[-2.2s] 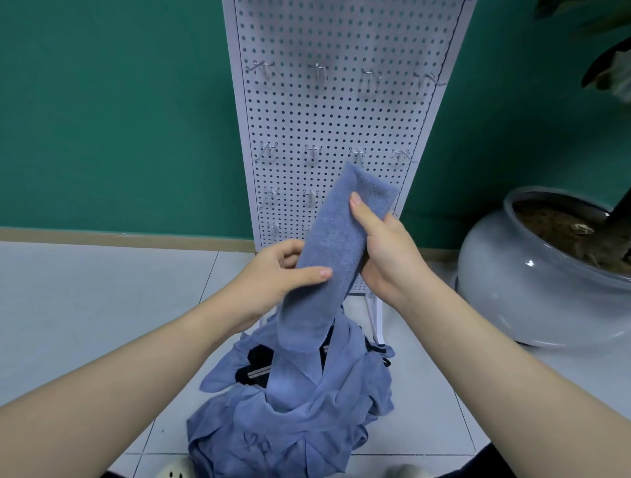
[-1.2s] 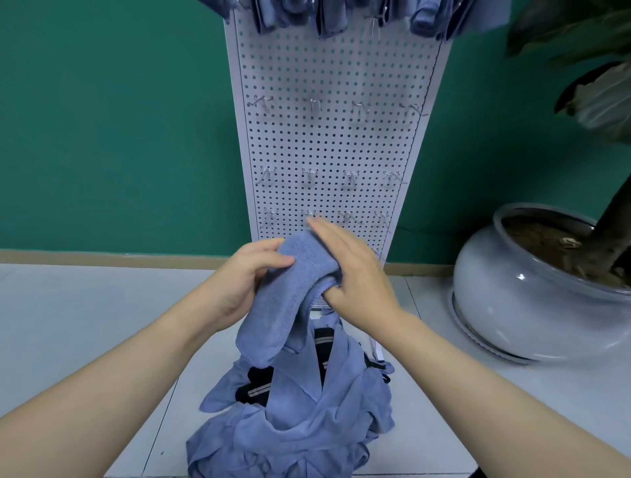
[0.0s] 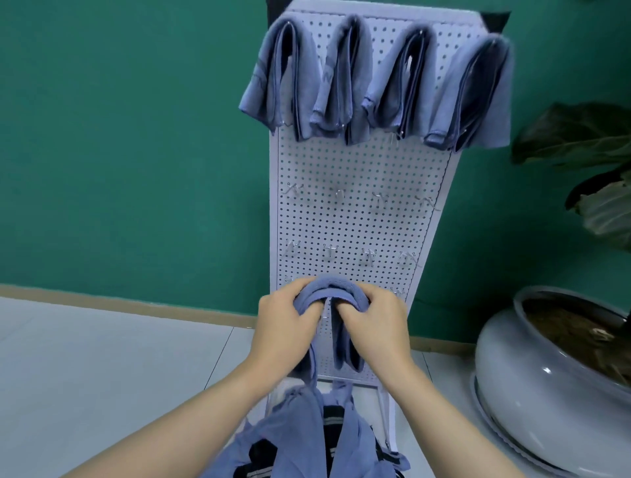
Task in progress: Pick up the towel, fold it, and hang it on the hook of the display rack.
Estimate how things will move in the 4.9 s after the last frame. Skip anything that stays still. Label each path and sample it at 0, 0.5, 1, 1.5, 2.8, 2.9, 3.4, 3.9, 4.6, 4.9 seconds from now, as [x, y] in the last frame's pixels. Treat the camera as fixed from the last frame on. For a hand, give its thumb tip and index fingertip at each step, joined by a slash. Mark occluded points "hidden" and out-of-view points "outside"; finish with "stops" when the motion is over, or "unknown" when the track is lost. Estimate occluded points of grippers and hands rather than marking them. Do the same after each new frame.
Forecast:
blue towel: [331, 310] [281, 117] [271, 95] [277, 124] hidden hidden hidden hidden [298, 192] [298, 192]
blue towel: [300, 434] [300, 434] [300, 434] [300, 434] [300, 434] [300, 434] [300, 434] [306, 411] [335, 361] [339, 372]
left hand: [315, 302]/[334, 286] [277, 146]/[295, 125] [274, 111]/[284, 103] [273, 147]/[287, 134] [274, 332]/[270, 319] [278, 366]/[276, 355] [283, 434]/[290, 417] [289, 350]/[291, 350] [331, 320]/[328, 327] [330, 358]/[340, 325]
right hand: [346, 303]/[347, 315] [313, 148]/[298, 147] [309, 115]/[304, 117] [306, 146]/[305, 152] [326, 348]/[331, 333] [326, 383]/[331, 373] [311, 435]/[319, 433] [309, 367]/[324, 376] [344, 303]/[333, 300] [338, 336]/[337, 312]

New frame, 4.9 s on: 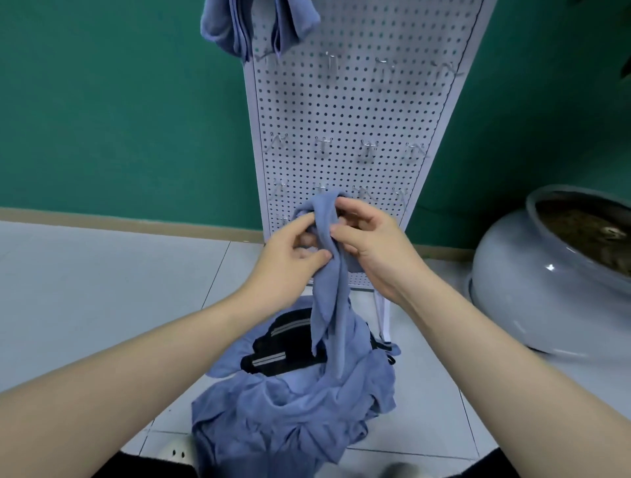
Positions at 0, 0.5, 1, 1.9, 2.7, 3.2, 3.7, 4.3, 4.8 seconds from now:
blue towel: [330, 266] [318, 274] [320, 277] [313, 276] [326, 260] [319, 273] [314, 259] [324, 282] [319, 275]
left hand: [321, 255]/[333, 219] [314, 260]/[332, 225] [320, 243]/[324, 266] [285, 215]/[292, 215] [263, 218]/[273, 214] [257, 223]/[247, 230] [232, 212]/[228, 213] [248, 231]/[253, 232] [240, 212]/[242, 226]
right hand: [330, 232]/[329, 205] [323, 240]/[316, 251] [329, 232]/[319, 238] [350, 217]/[355, 244] [407, 207]/[388, 224] [411, 235]/[416, 246] [411, 221]/[394, 225] [397, 235]/[394, 239] [411, 231]/[410, 233]

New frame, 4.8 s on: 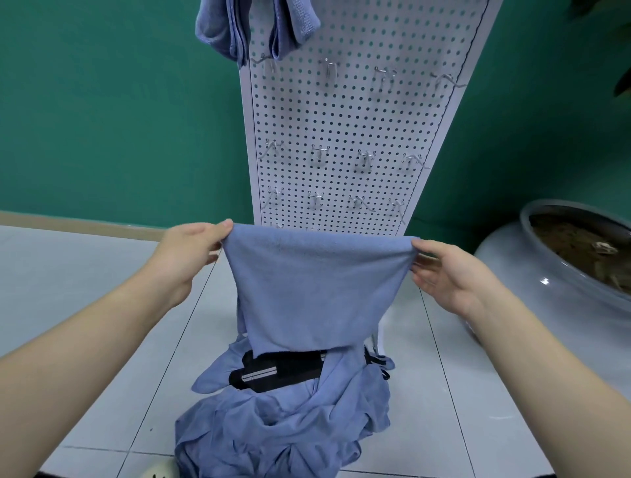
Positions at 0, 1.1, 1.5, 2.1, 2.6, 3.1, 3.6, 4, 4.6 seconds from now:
blue towel: [314, 288] [315, 259] [303, 291] [308, 295] [303, 307] [306, 303] [325, 287] [312, 260] [322, 283]
left hand: [232, 221]/[234, 236] [223, 197]/[228, 207] [223, 214]/[217, 226] [270, 236]/[264, 246] [303, 247]/[318, 241] [320, 254]/[316, 231] [294, 273]/[290, 257] [276, 201]/[273, 216] [310, 257]/[305, 243]
right hand: [409, 243]/[408, 245] [418, 220]/[413, 212] [388, 263]/[379, 262] [355, 252]/[350, 265] [316, 249]/[306, 268] [317, 238]/[318, 259] [344, 229]/[334, 237] [367, 211]/[358, 229] [331, 217]/[321, 236]

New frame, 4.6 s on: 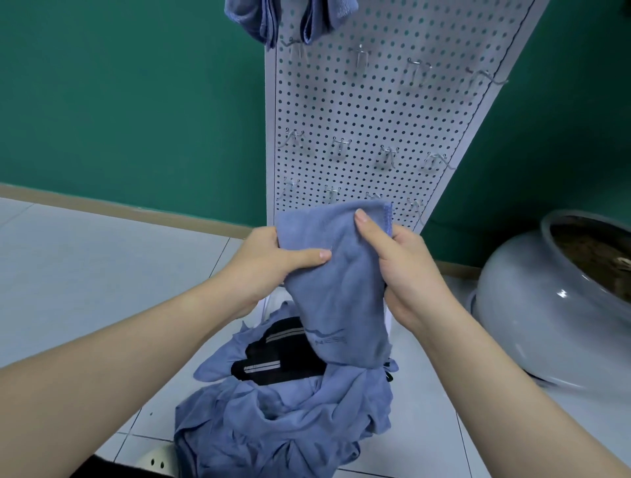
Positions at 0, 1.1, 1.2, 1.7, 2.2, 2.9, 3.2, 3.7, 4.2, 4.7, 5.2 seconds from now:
blue towel: [340, 281] [345, 267] [351, 269] [334, 275] [342, 268] [387, 252] [386, 258] [340, 265] [312, 252] [312, 264] [372, 201]
left hand: [330, 254]/[324, 238] [334, 256]/[350, 254] [327, 245]/[359, 240] [343, 229]/[319, 240] [368, 281]/[359, 255] [345, 322]/[351, 307] [367, 292]/[372, 262] [345, 265]/[350, 252] [323, 224]/[335, 225] [324, 234]/[304, 215] [368, 207]/[390, 186]
right hand: [356, 213]/[343, 232] [364, 222]/[355, 247] [370, 217]/[357, 239] [339, 217]/[359, 255] [359, 197]/[341, 198] [461, 163]/[434, 189] [439, 180]/[419, 196] [422, 203]/[425, 229] [328, 251]/[349, 185] [352, 238]/[338, 235] [384, 179]/[398, 208]

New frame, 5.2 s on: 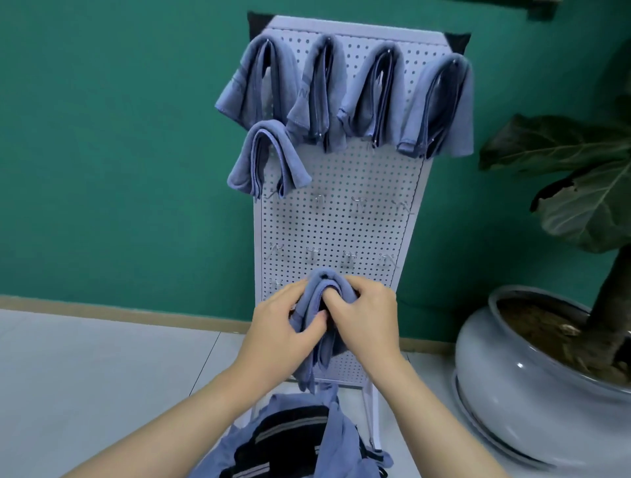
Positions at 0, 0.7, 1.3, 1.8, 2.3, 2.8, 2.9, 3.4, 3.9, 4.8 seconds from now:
blue towel: [320, 310] [331, 140] [323, 130] [324, 147] [321, 154] [321, 173] stops
blue towel: [337, 443] [337, 443] [337, 443] [337, 443] [337, 443] [337, 443] [337, 443] [337, 443] [329, 421] [307, 392]
left hand: [322, 312]/[332, 299] [309, 138]/[322, 137] [303, 128]/[312, 134] [306, 157]/[317, 156] [302, 188]/[304, 195] [286, 288]/[277, 281] [290, 322]/[282, 316] [311, 474]/[306, 461] outside [303, 316]/[295, 329]
right hand: [332, 291]/[341, 310] [349, 137]/[341, 136] [341, 130]/[330, 128] [338, 152]/[335, 154] [339, 164]/[339, 167] [327, 272]/[333, 265] [320, 308]/[324, 304] [329, 459]/[343, 445] outside [319, 340]/[327, 346]

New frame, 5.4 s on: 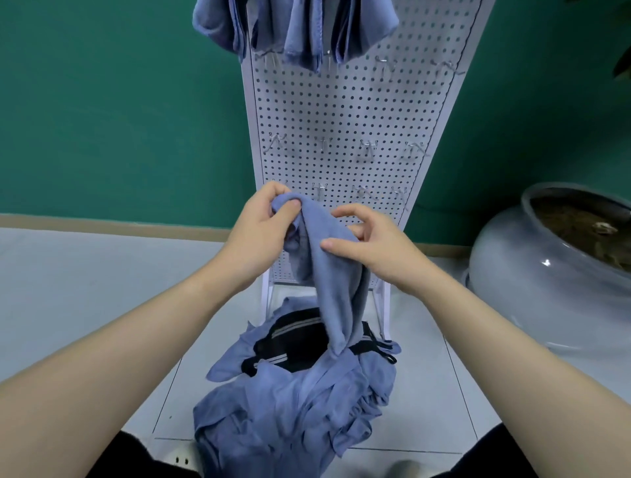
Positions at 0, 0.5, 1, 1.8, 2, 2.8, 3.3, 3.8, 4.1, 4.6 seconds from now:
blue towel: [328, 266] [340, 263] [307, 260] [319, 289] [306, 287] [313, 290] [321, 295] [305, 278] [323, 282] [326, 275]
left hand: [294, 203]/[294, 210] [321, 285]/[323, 281] [312, 197]/[320, 200] [317, 236]/[326, 232] [306, 250]/[315, 240] [294, 237]/[300, 244] [318, 239]/[303, 248] [274, 224]/[273, 238] [270, 223]/[267, 242] [280, 243]/[274, 245]
right hand: [321, 242]/[325, 221] [366, 189]/[367, 199] [297, 255]/[306, 247] [336, 206]/[328, 230] [312, 261]/[306, 259] [336, 230]/[337, 263] [336, 249]/[343, 261] [377, 232]/[368, 233] [359, 240]/[370, 249] [411, 207]/[394, 221]

